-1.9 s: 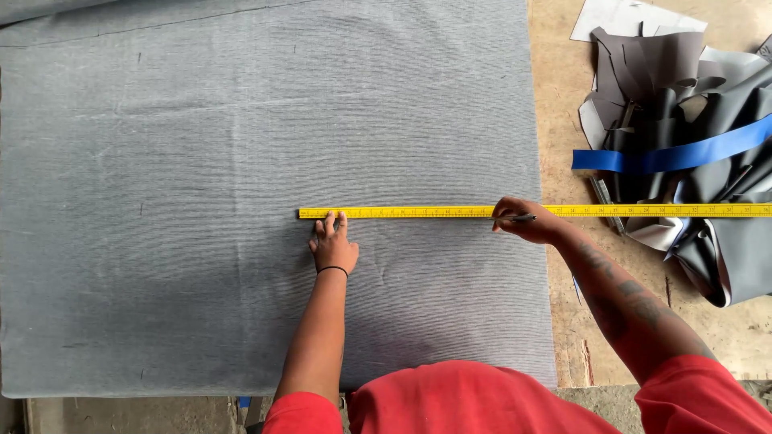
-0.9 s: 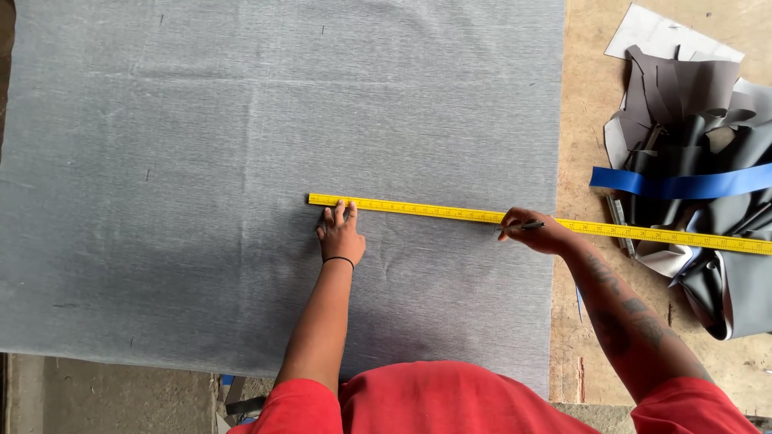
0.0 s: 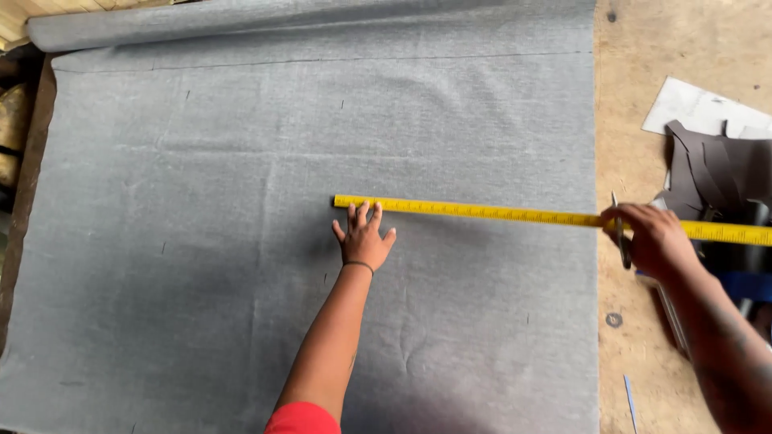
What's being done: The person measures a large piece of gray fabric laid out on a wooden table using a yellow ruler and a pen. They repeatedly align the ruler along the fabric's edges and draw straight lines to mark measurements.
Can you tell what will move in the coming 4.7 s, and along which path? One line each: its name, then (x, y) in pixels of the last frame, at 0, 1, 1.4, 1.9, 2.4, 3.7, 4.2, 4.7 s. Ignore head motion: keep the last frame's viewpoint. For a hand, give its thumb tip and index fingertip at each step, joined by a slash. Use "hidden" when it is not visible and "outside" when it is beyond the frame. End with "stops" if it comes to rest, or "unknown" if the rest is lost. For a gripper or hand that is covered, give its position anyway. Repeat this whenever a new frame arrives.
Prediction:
long yellow ruler: (574, 219) (513, 109) (510, 110) (561, 106) (565, 108) (602, 177) outside outside
black and silver pen: (620, 231) (600, 121) (599, 121) (576, 104) (569, 104) (604, 190) (706, 346) outside
left hand: (393, 230)/(377, 205) (405, 129)/(383, 106) (404, 129)/(382, 105) (405, 132)/(385, 108) (406, 130)/(387, 106) (398, 209)/(378, 187) (399, 397)/(383, 371) outside/(515, 427)
right hand: (612, 232)/(603, 220) (580, 116)/(583, 111) (581, 115)/(582, 108) (552, 108)/(548, 100) (550, 112)/(541, 108) (590, 182)/(582, 180) outside outside

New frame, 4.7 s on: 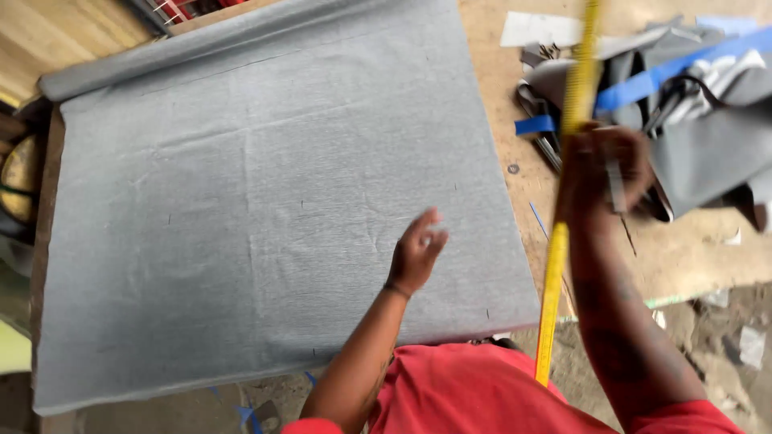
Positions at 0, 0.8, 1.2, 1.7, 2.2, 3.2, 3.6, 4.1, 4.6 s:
long yellow ruler: (569, 181) (442, 196) (452, 196) (457, 184) (461, 174) (458, 177) (458, 175) (456, 173) (459, 169)
black and silver pen: (614, 181) (539, 356) (538, 359) (538, 363) (535, 370) stops
left hand: (443, 234)/(433, 211) (442, 193)/(439, 192) (453, 200)/(444, 179) (454, 189)/(446, 167) (458, 180)/(450, 159) stops
right hand: (591, 137)/(605, 133) (549, 341)/(542, 346) (524, 324)/(512, 326) (517, 336)/(526, 342) (511, 342)/(525, 344) stops

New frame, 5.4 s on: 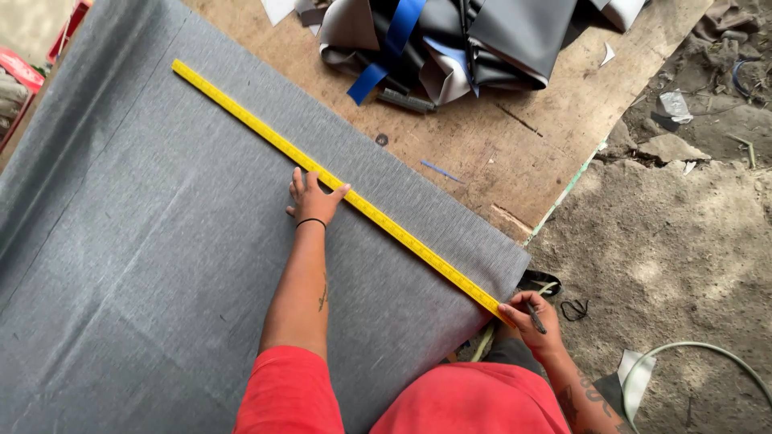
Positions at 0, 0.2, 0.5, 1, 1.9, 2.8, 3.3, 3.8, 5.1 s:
long yellow ruler: (341, 189) (339, 185) (338, 183) (336, 181) (322, 168) (280, 137) (299, 151) (343, 181) (331, 177)
black and silver pen: (534, 317) (534, 315) (534, 315) (539, 317) (434, 139) (194, 55) (274, 106) (401, 204) (352, 178)
left hand: (345, 185)/(316, 173) (335, 166)/(289, 144) (328, 167)/(279, 136) (333, 171)/(281, 137) (339, 176)/(286, 136) (327, 174)/(285, 136) (330, 174)/(287, 137) (341, 177)/(292, 137) (338, 181)/(288, 141)
right hand: (499, 304)/(512, 301) (500, 304)/(512, 302) (500, 303)/(512, 301) (504, 306)/(515, 305) (409, 149)/(416, 150) (193, 59)/(190, 56) (269, 111)/(267, 105) (396, 208)/(392, 200) (346, 183)/(342, 175)

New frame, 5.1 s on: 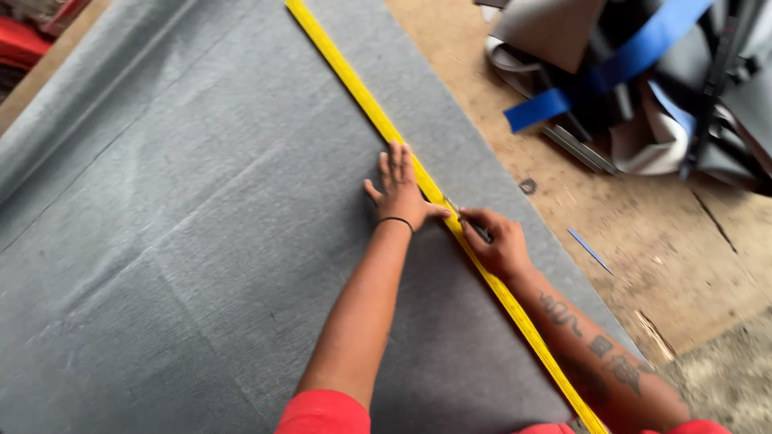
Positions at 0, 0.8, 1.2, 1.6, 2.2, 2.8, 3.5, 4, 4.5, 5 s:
long yellow ruler: (443, 209) (411, 156) (414, 158) (436, 188) (442, 207) (441, 205) (421, 338) (402, 433) outside (277, 357)
black and silver pen: (470, 222) (341, 30) (349, 36) (448, 160) (587, 382) outside outside outside outside outside
left hand: (448, 215)/(405, 148) (459, 216)/(410, 146) (459, 215)/(410, 146) (456, 216)/(412, 148) (458, 219)/(407, 149) (455, 217)/(404, 147) (402, 328)/(352, 302) (385, 433)/(345, 429) outside/(308, 429) (275, 364)/(249, 327)
right hand: (461, 226)/(459, 213) (334, 33)/(332, 26) (338, 37)/(342, 35) (437, 163)/(435, 152) (577, 383)/(571, 369) outside outside unknown

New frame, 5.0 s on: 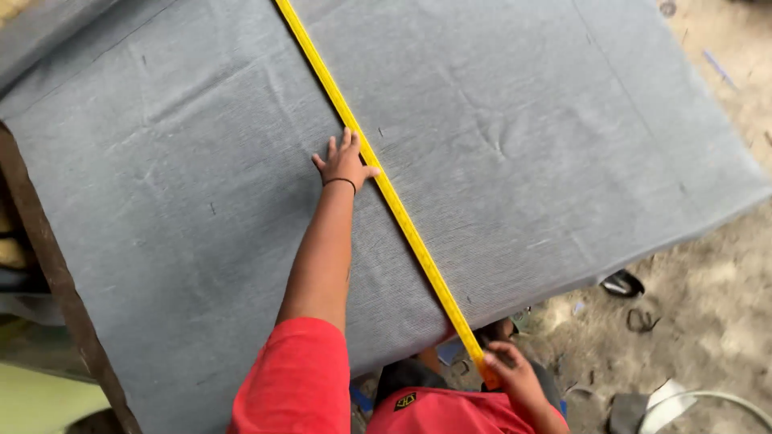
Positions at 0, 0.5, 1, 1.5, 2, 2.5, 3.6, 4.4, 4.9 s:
long yellow ruler: (376, 171) (378, 156) (388, 154) (393, 150) (389, 142) (385, 136) (380, 139) (377, 138) (376, 133)
black and silver pen: (504, 358) (500, 356) (496, 353) stops
left hand: (377, 172)/(355, 134) (378, 154)/(358, 117) (384, 145)/(362, 110) (388, 139)/(365, 99) (384, 132)/(362, 97) (378, 126)/(359, 94) (371, 129)/(354, 97) stops
right hand: (486, 357)/(488, 349) (497, 335)/(492, 330) (487, 348)/(490, 341) (481, 343)/(486, 339) (478, 338)/(483, 343) (477, 332)/(486, 347) (473, 341)/(482, 345) stops

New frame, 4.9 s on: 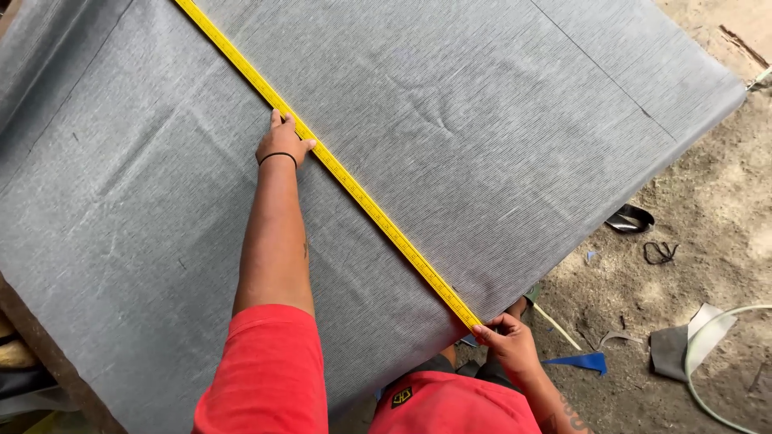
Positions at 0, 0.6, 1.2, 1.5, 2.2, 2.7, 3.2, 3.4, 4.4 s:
long yellow ruler: (314, 145) (318, 145) (323, 147) (335, 158) (330, 159) (328, 155) (331, 149) (330, 147) (322, 137)
black and silver pen: (498, 329) (506, 327) (414, 206) (430, 238) (487, 328) (408, 236) (309, 107) (256, 55) hidden
left hand: (311, 141)/(287, 116) (332, 160)/(290, 116) (334, 159)/(292, 115) (338, 161)/(297, 116) (332, 158)/(288, 114) (334, 161)/(290, 115) (338, 157)/(300, 115) (346, 157)/(299, 111) (338, 157)/(302, 114)
right hand: (475, 327)/(483, 329) (483, 327)/(492, 329) (410, 211)/(412, 200) (431, 243)/(428, 237) (483, 333)/(480, 323) (407, 240)/(405, 234) (307, 112)/(305, 104) (256, 57)/(254, 55) unknown

